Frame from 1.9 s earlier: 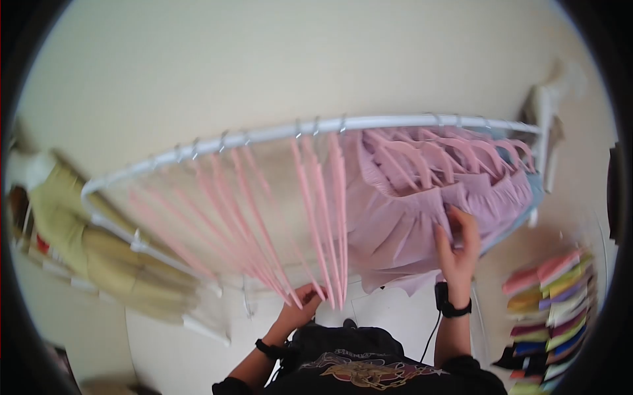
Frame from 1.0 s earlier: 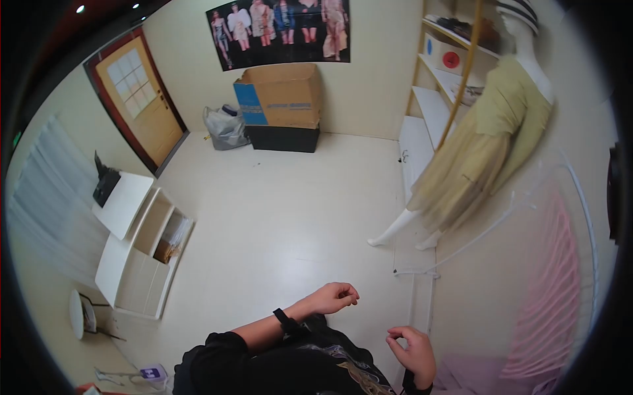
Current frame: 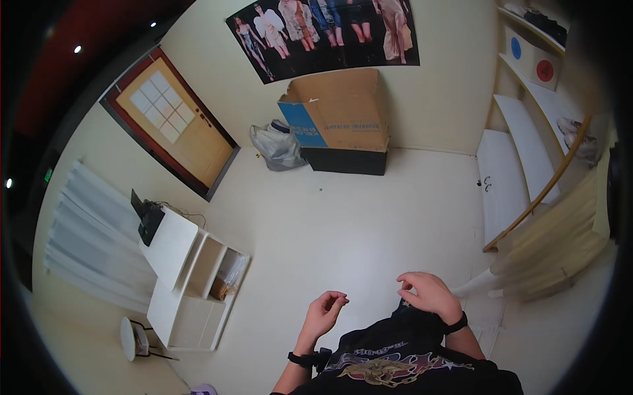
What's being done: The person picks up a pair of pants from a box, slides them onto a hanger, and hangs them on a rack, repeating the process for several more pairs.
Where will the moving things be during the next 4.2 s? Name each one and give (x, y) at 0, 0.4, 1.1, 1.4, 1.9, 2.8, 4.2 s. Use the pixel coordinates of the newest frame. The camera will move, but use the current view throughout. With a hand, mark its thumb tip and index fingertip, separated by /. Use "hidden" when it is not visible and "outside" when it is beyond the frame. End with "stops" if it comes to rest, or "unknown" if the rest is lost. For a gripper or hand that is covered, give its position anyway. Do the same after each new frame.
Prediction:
lilac short pants: hidden hidden (334, 100) (334, 100) (334, 100) (338, 102) (394, 123)
left hand: (341, 298)/(344, 297) (366, 240)/(368, 241) (329, 144)/(331, 146) (310, 142)/(311, 145) (309, 99)/(309, 101) (330, 108)/(328, 112) (396, 120)/(412, 122)
right hand: (401, 292)/(401, 282) (408, 221)/(407, 217) (353, 135)/(355, 135) (332, 118)/(333, 118) (337, 105)/(339, 99) (334, 101)/(339, 98) (389, 131)/(411, 141)

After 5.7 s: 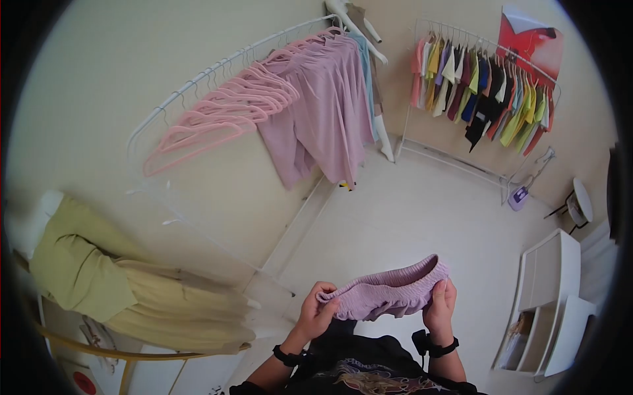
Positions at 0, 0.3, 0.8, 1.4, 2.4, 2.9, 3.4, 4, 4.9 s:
lilac short pants: (386, 294) (371, 218) (328, 171) (320, 139) (303, 146) (319, 130) (314, 138) (319, 150) (324, 139)
pink plastic hanger: hidden hidden (273, 78) (273, 78) (354, 76) (369, 111) (313, 122) (320, 135) (323, 129)
left hand: (336, 298)/(333, 292) (321, 228)/(324, 227) (295, 188)/(292, 185) (299, 140)/(298, 135) (283, 136)/(286, 130) (301, 124)/(304, 119) (295, 132)/(297, 125) (292, 137)/(292, 135) (297, 141)/(295, 138)
right hand: (443, 282)/(426, 271) (422, 199)/(409, 198) (346, 147)/(344, 150) (283, 79)/(282, 77) (368, 93)/(361, 103) (343, 106)/(340, 120) (344, 112)/(337, 128) (342, 140)/(352, 144) (331, 123)/(338, 130)

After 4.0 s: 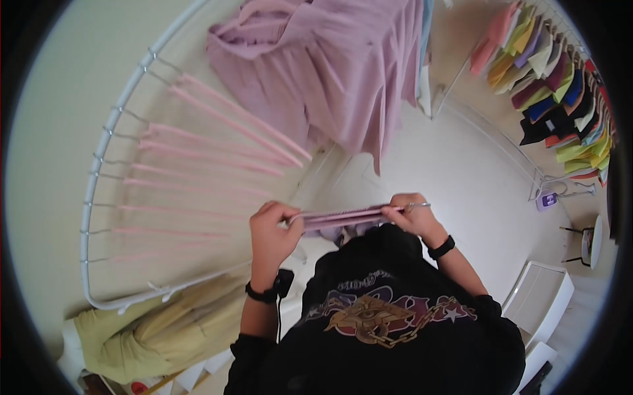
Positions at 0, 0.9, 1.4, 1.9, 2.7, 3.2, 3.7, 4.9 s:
lilac short pants: (341, 222) (352, 207) (358, 214) (358, 138) (271, 80) (296, 160) hidden hidden
pink plastic hanger: (346, 213) (353, 204) (359, 202) (372, 101) (229, 49) hidden hidden hidden
left hand: (297, 218)/(296, 215) (305, 212)/(303, 202) (292, 204)/(291, 197) (314, 225)/(312, 220) (321, 240)/(315, 241) (335, 310)/(332, 307) (382, 382)/(381, 378) outside
right hand: (382, 211)/(395, 216) (369, 192)/(379, 197) (415, 219)/(422, 219) (439, 125)/(444, 132) (305, 61)/(299, 57) (330, 147)/(337, 109) (333, 365)/(324, 360) outside

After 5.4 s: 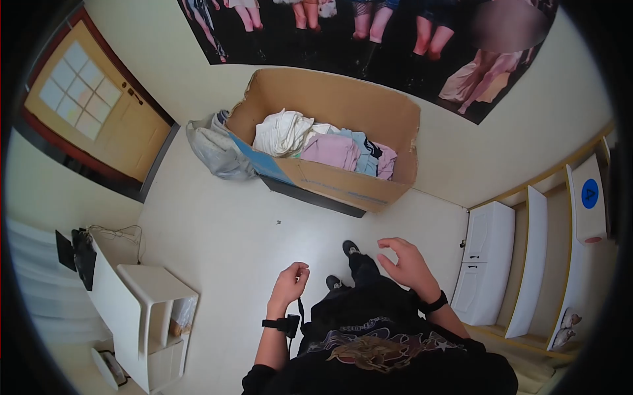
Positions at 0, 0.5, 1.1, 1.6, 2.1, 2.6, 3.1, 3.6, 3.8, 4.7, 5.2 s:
lilac short pants: (329, 151) (324, 151) (326, 159) (311, 96) (258, 134) (243, 99) (239, 153) (244, 264) (259, 317) outside outside
left hand: (307, 270)/(305, 268) (277, 243)/(276, 244) (265, 186)/(263, 188) (253, 157)/(255, 158) (254, 120)/(270, 122) (252, 123)/(251, 100) (262, 162)/(208, 167) (244, 302)/(234, 301) (260, 361)/(251, 362) outside outside
right hand: (381, 256)/(383, 243) (334, 151)/(342, 136) (329, 155)/(336, 156) (326, 98)/(323, 98) (297, 113)/(289, 120) (264, 105)/(262, 93) (248, 143)/(244, 160) (242, 246)/(239, 246) (256, 294)/(250, 283) outside outside

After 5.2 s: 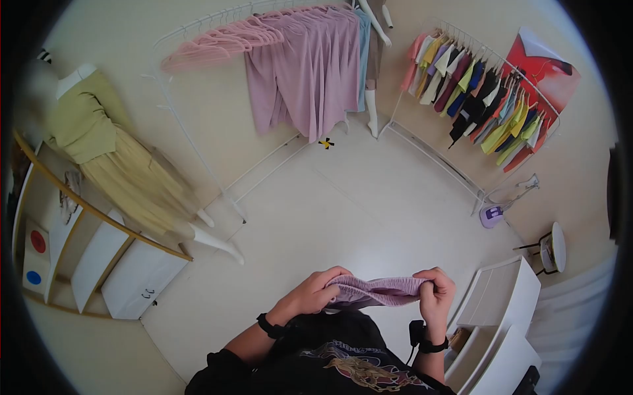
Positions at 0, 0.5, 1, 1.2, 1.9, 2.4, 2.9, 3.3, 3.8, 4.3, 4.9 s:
lilac short pants: (376, 291) (361, 194) (328, 132) (313, 110) (267, 102) (267, 112) (270, 106) (272, 105) (267, 98) (278, 87) (276, 93)
pink plastic hanger: hidden hidden (264, 31) (264, 31) (264, 31) (262, 29) (265, 27) (278, 14) (303, 43) (324, 51) (279, 82)
left hand: (336, 292)/(349, 282) (327, 202)/(333, 200) (300, 136)/(302, 128) (286, 108)/(286, 100) (265, 96)/(262, 93) (260, 104)/(256, 103) (261, 98)/(256, 97) (261, 96)/(257, 95) (260, 86)/(253, 81) (270, 74)/(263, 70) (263, 85)/(256, 80)
right hand: (426, 286)/(414, 281) (397, 162)/(388, 158) (357, 102)/(348, 100) (344, 89)/(334, 87) (290, 39)/(289, 36) (278, 36)/(275, 36) (278, 32)/(281, 35) (295, 21)/(300, 27) (314, 54)/(314, 58) (305, 56)/(305, 66) (293, 71)/(297, 80)

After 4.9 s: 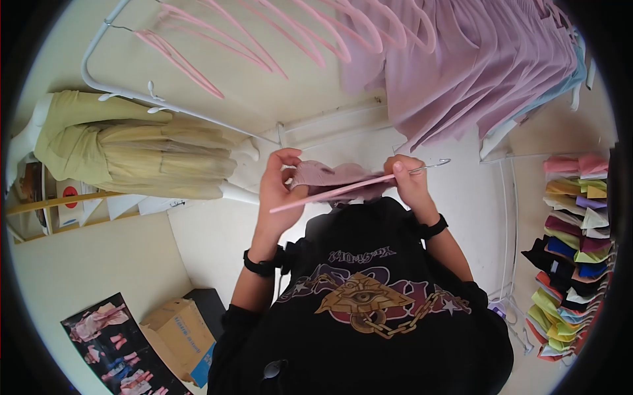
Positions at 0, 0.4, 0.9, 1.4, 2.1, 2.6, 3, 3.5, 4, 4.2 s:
lilac short pants: (338, 181) (338, 181) (367, 162) (390, 162) (457, 173) (460, 96) (396, 1) (305, 129) hidden hidden
pink plastic hanger: (341, 190) (341, 183) (377, 160) (399, 165) (476, 149) (456, 54) outside hidden hidden hidden
pink plastic hanger: (412, 22) (412, 22) (412, 22) (412, 22) outside outside outside hidden hidden hidden
left hand: (306, 181)/(297, 154) (291, 177)/(294, 160) (342, 176)/(336, 153) (330, 158)/(333, 147) (434, 16)/(438, 1) (388, 39)/(380, 27) (321, 187)/(324, 179) (260, 253)/(259, 249) (235, 305)/(235, 302) (233, 325)/(235, 323)
right hand: (392, 164)/(390, 179) (373, 177)/(387, 182) (397, 155)/(411, 168) (446, 197)/(455, 183) (500, 214)/(501, 223) (504, 128)/(496, 128) (452, 9)/outside (368, 125)/(366, 127) (209, 274)/(207, 274) (196, 286)/(195, 286)

